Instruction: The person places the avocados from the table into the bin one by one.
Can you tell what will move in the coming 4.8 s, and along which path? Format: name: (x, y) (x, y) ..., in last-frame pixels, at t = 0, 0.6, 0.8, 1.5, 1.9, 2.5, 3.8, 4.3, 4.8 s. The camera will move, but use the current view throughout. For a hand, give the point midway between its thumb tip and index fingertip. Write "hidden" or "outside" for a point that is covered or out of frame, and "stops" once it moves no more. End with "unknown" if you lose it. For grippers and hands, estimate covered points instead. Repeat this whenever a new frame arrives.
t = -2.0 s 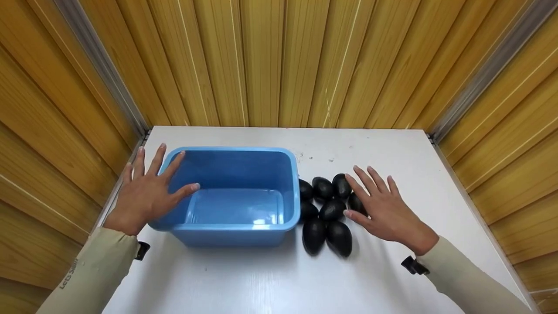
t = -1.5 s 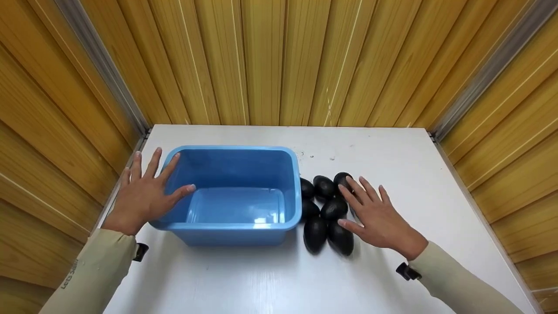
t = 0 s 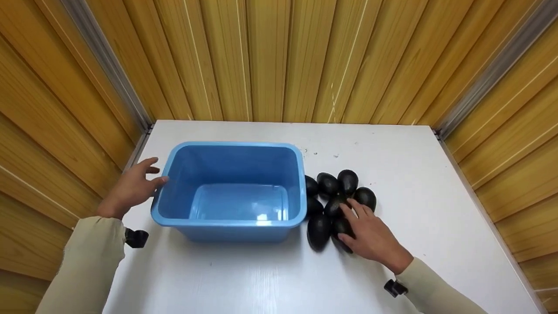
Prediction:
black avocado: (344, 235) (343, 233) (343, 232) (342, 230) (343, 229) (345, 228) (345, 216) (345, 213) (342, 210)

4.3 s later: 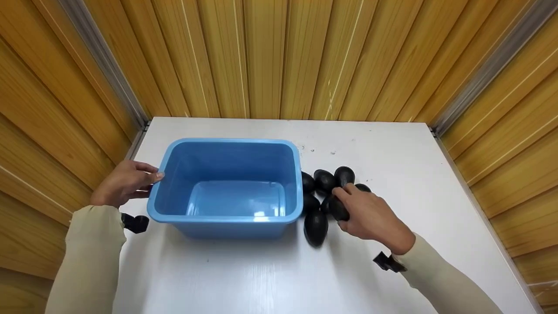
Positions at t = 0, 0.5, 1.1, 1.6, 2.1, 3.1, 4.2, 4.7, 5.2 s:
black avocado: (341, 208) (338, 206) (339, 202) (336, 199) (330, 193) (315, 181) (298, 170) (290, 165) (286, 160)
right hand: (342, 211) (341, 208) (341, 206) (338, 203) (332, 197) (319, 185) (300, 175) (292, 171) (288, 165)

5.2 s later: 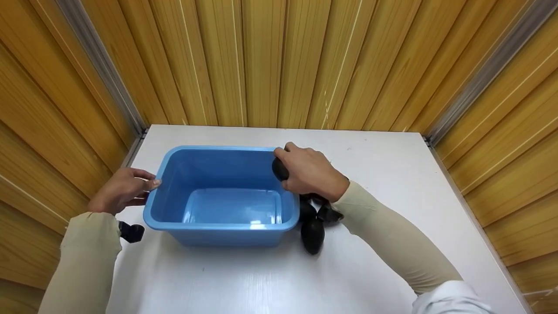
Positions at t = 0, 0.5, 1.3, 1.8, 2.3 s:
black avocado: (282, 168) (275, 167) (258, 164) (248, 163) (237, 162)
right hand: (284, 173) (276, 172) (260, 169) (250, 169) (238, 167)

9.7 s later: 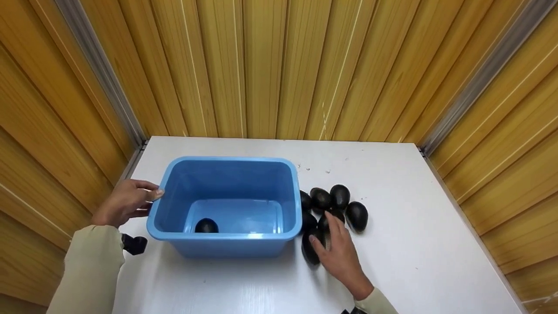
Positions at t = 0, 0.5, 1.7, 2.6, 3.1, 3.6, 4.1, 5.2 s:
black avocado: (312, 248) (315, 242) (320, 237) (320, 230) (319, 226) (319, 223) (318, 218) (311, 203)
right hand: (324, 225) (318, 240) (322, 237) (321, 230) (320, 227) (319, 223) (317, 219) (308, 206)

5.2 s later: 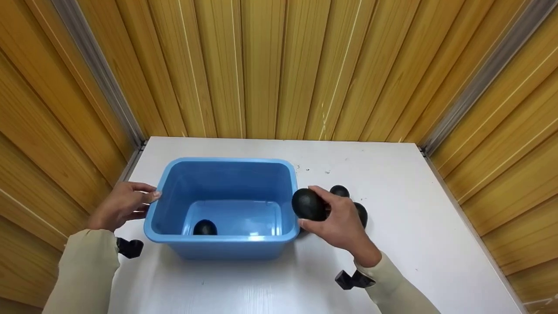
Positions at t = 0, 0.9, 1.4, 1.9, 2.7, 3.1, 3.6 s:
black avocado: (309, 205) (295, 193) (284, 183) (273, 176) (249, 161) (239, 159) (224, 156)
right hand: (306, 208) (292, 196) (282, 187) (270, 180) (247, 166) (238, 164) (224, 160)

